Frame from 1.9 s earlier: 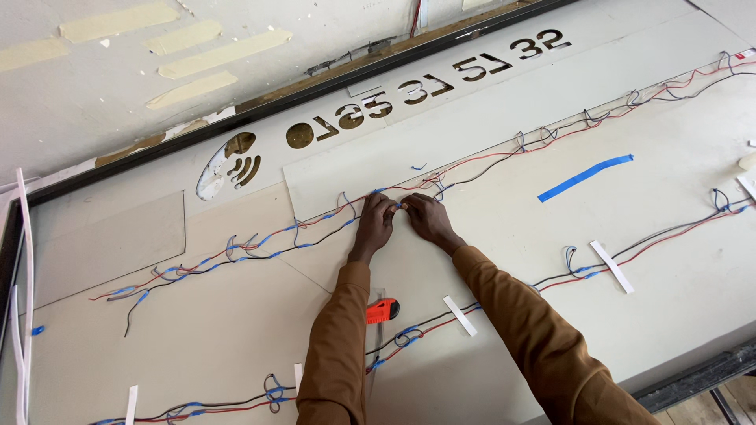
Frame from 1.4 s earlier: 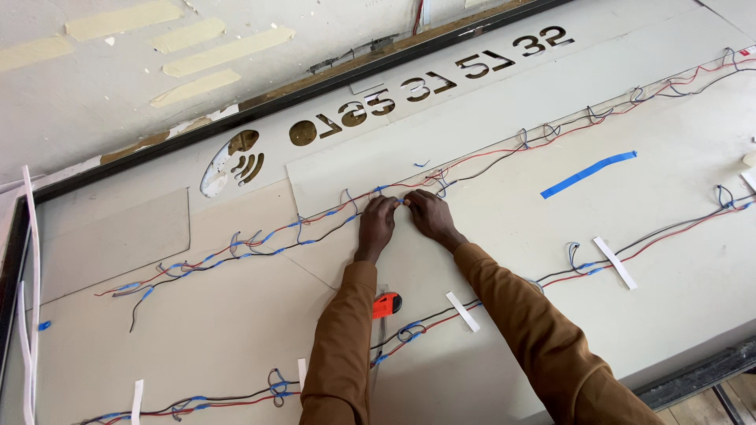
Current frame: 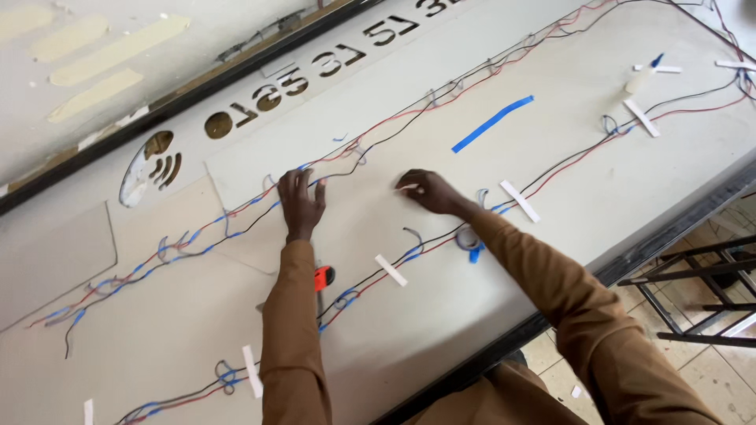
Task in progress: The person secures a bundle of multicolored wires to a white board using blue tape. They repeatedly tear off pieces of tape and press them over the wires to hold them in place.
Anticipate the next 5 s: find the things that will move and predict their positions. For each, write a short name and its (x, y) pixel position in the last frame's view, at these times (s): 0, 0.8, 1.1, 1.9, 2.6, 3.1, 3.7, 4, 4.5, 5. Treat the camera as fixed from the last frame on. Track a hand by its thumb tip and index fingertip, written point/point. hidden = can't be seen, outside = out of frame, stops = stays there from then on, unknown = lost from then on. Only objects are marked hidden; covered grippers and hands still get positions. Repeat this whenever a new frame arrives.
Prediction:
curved blue tape strip: (515, 105) (504, 108) (504, 109) (446, 124) (415, 201) (390, 209) (362, 196) (345, 184) (340, 176) (346, 182)
left hand: (328, 176)/(317, 166) (412, 152)/(406, 154) (413, 151)/(409, 153) (465, 136)/(459, 126) (413, 179)/(416, 182) (379, 201)/(383, 207) (346, 160)/(344, 161) (339, 165)/(343, 146) (332, 166)/(330, 144) (334, 166)/(342, 166)
right hand: (394, 196)/(387, 191) (518, 99)/(520, 101) (519, 99)/(522, 101) (447, 121)/(444, 124) (424, 189)/(408, 187) (382, 211)/(382, 211) (345, 186)/(345, 190) (329, 167)/(327, 167) (323, 163)/(326, 162) (324, 169)/(324, 171)

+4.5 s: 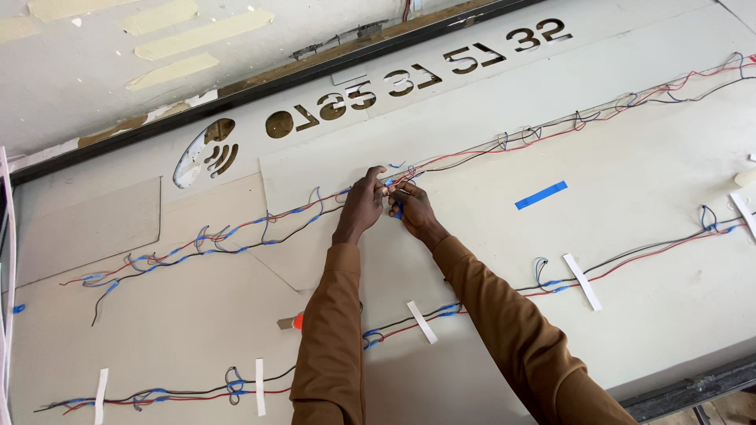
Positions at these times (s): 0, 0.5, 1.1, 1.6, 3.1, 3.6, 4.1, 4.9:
curved blue tape strip: (395, 201) (399, 209) (399, 189) (387, 184) (393, 173) (389, 180) (396, 197) (391, 178)
left hand: (389, 189)/(393, 167) (391, 190)/(399, 192) (399, 196)/(399, 199) (397, 187)/(399, 187) (401, 191)/(402, 184) (404, 193)/(404, 189) (398, 184)/(405, 189) (401, 191)/(401, 188)
right hand: (381, 184)/(384, 183) (380, 191)/(380, 193) (388, 177)/(384, 184) (389, 190)/(391, 190) (389, 182)/(392, 189) (399, 204)/(394, 162) (395, 197)/(389, 185) (384, 168)/(386, 172)

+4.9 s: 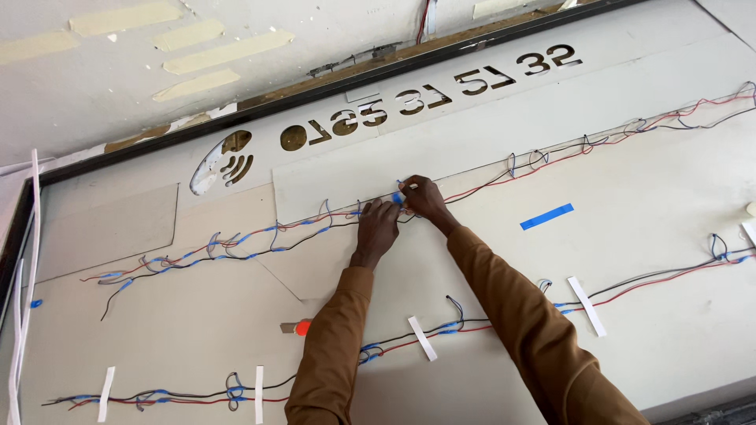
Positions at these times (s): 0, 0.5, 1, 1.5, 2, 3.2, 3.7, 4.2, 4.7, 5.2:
curved blue tape strip: (397, 197) (402, 215) (409, 201) (401, 202) (408, 218) (398, 203) (401, 216) (409, 217) (403, 203) (401, 206)
left hand: (406, 210)/(406, 207) (407, 206)/(417, 209) (407, 211)/(411, 215) (408, 213)/(408, 213) (408, 218)/(414, 216) (397, 204)/(402, 212) (397, 217)/(411, 197) (409, 207)/(421, 202) (401, 196)/(402, 210) (406, 198)/(397, 185)
right hand: (390, 188)/(392, 191) (398, 220)/(395, 203) (397, 205)/(393, 204) (391, 192)/(393, 196) (406, 214)/(399, 208) (395, 214)/(394, 210) (393, 218)/(389, 219) (400, 211)/(392, 209) (393, 209)/(389, 203) (392, 210)/(388, 208)

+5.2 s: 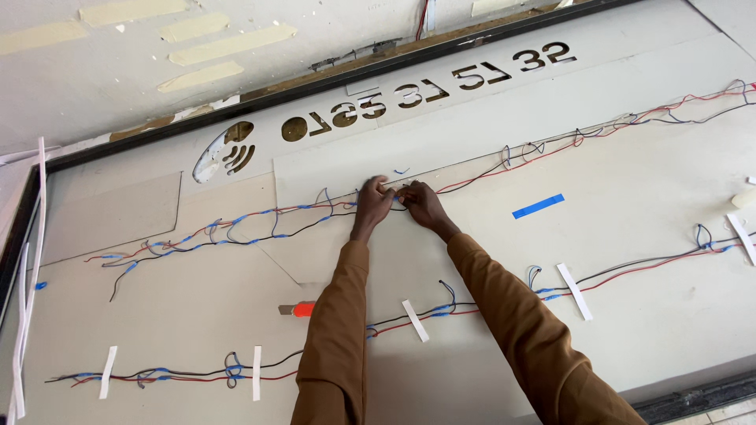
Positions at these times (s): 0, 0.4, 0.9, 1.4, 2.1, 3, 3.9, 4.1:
left hand: (401, 186)/(393, 174) (393, 197)/(406, 175) (399, 184)/(399, 190) (397, 179)/(404, 190) (392, 196)/(400, 184) (397, 194)/(404, 198) stops

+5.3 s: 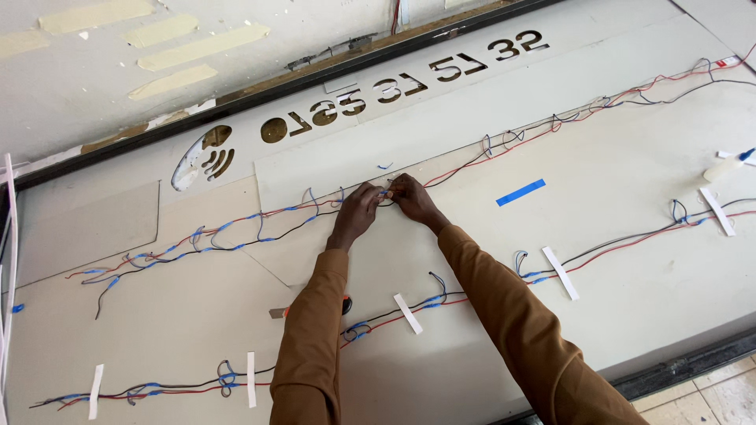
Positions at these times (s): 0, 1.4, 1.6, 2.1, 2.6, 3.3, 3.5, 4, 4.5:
straight blue tape strip: (520, 192) (520, 192) (520, 192) (520, 192) (520, 192) (520, 192) (520, 192) (521, 191) (504, 203)
left hand: (390, 195)/(393, 188) (392, 187)/(383, 189) (394, 186)/(384, 189) (393, 186)/(383, 189) (392, 188)/(384, 184) (391, 192)/(384, 183) (389, 192)/(383, 184) (388, 191)/(381, 185) (453, 215)/(448, 202)
right hand: (370, 190)/(374, 195) (541, 177)/(536, 173) (541, 176)/(538, 173) (538, 172)/(537, 171) (541, 178)/(544, 176) (538, 175)/(536, 173) (541, 173)/(541, 174) (532, 176)/(537, 179) (497, 200)/(489, 205)

